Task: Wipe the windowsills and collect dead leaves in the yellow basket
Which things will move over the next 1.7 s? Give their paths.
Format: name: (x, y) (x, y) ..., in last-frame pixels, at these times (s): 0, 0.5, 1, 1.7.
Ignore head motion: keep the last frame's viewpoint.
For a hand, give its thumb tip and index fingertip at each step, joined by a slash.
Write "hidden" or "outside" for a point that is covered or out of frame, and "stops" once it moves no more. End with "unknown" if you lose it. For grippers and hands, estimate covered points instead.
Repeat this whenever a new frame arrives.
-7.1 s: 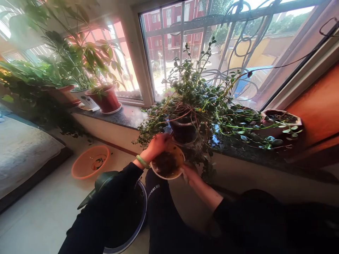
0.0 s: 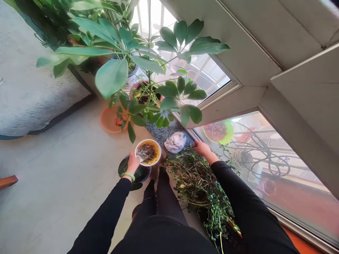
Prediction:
right hand: (196, 148)/(194, 146) (191, 145)/(190, 145) (188, 142)/(186, 143) (170, 139)/(168, 140)

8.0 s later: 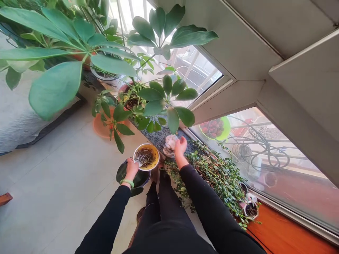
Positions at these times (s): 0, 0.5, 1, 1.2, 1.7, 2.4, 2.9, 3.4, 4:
right hand: (178, 140)/(181, 136) (177, 140)/(178, 139) (209, 150)/(206, 151) (209, 152)/(207, 154) (207, 155)/(206, 155) (202, 150)/(205, 152) (201, 148)/(200, 148) (157, 151)/(159, 153) (169, 149)/(173, 139)

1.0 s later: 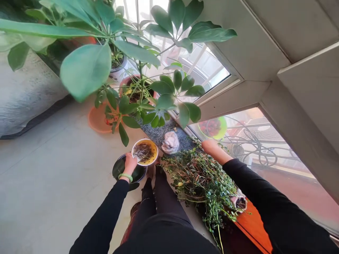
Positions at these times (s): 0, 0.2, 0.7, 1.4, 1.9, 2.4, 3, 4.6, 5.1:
crumpled pale pink cloth: (170, 143) (170, 143) (170, 143) (170, 143) (170, 143) (170, 143) (168, 143) (169, 131) hidden
right hand: (206, 148)/(204, 149) (206, 150)/(204, 152) (204, 153)/(203, 153) (200, 148)/(202, 149) (199, 146)/(198, 146) (157, 147)/(158, 149) (168, 146)/(172, 136) (171, 129)/(170, 122) unknown

